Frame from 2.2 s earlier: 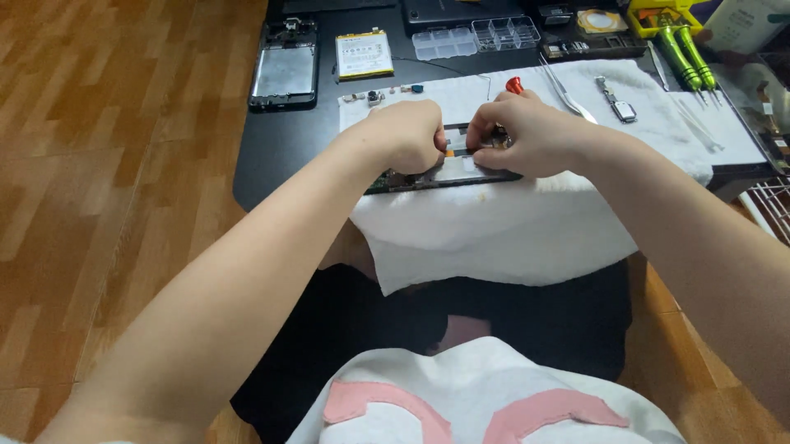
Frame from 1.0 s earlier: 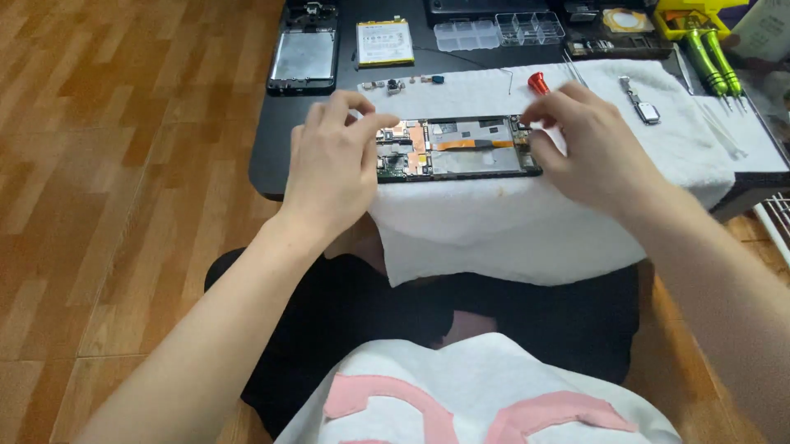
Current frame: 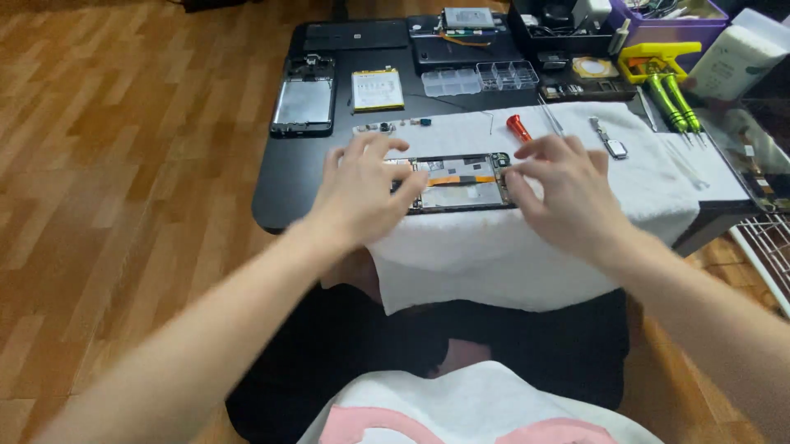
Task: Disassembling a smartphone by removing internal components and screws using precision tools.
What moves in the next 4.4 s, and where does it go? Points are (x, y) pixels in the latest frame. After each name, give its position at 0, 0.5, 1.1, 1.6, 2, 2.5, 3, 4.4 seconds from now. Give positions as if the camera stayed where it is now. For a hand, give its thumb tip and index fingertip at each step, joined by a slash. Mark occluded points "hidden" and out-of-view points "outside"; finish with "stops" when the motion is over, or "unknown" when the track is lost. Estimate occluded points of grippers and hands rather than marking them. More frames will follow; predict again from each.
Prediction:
orange flex ribbon cable: (463, 43) (463, 43) (463, 43) (466, 42) (471, 49) (448, 57) (471, 144) (470, 158)
left hand: (422, 176)/(412, 193) (377, 75)/(386, 76) (380, 75)/(388, 75) (394, 80)/(406, 84) (388, 85)/(399, 89) (413, 92)/(382, 55) (407, 115)/(410, 139) (434, 150)/(436, 147)
right hand: (507, 175)/(507, 175) (490, 70)/(498, 36) (496, 41)/(498, 27) (500, 46)/(496, 42) (492, 51)/(490, 51) (473, 72)/(467, 69) (494, 135)/(490, 133) (506, 139)/(505, 138)

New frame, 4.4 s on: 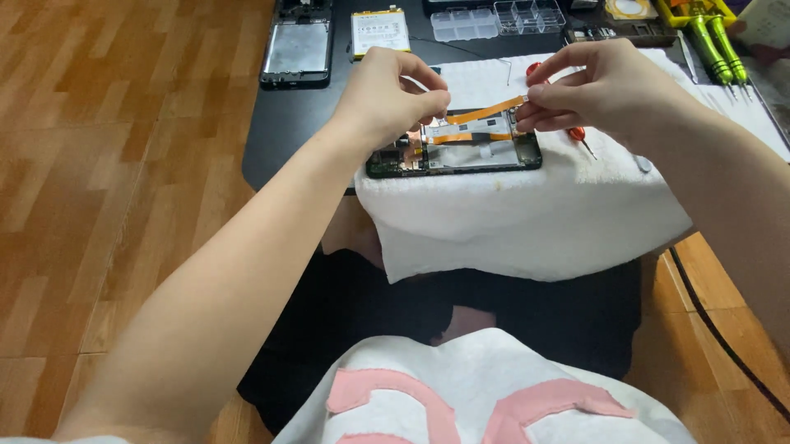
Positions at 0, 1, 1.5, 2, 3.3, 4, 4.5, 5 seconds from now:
orange flex ribbon cable: (485, 112) (481, 112) (482, 105) (490, 85) (485, 119) stops
left hand: (443, 104)/(445, 101) (440, 114)/(444, 117) (447, 109)/(445, 106) (484, 62)/(481, 61) (450, 119)/(455, 116) (455, 119)/(456, 113) stops
right hand: (526, 92)/(524, 90) (522, 114)/(518, 116) (511, 98)/(510, 96) (477, 36)/(456, 9) (543, 107)/(523, 114) (536, 134)/(510, 120) (530, 132)/(505, 116) (530, 131)/(510, 110)

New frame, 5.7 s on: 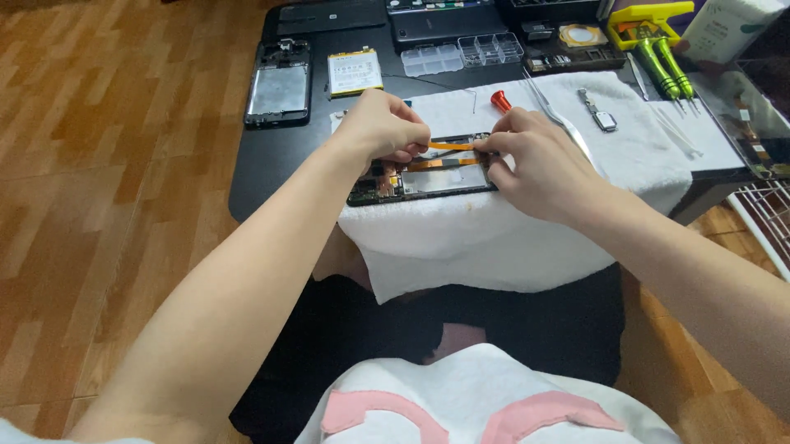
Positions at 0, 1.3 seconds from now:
left hand: (431, 143)/(428, 136) (445, 148)/(468, 153)

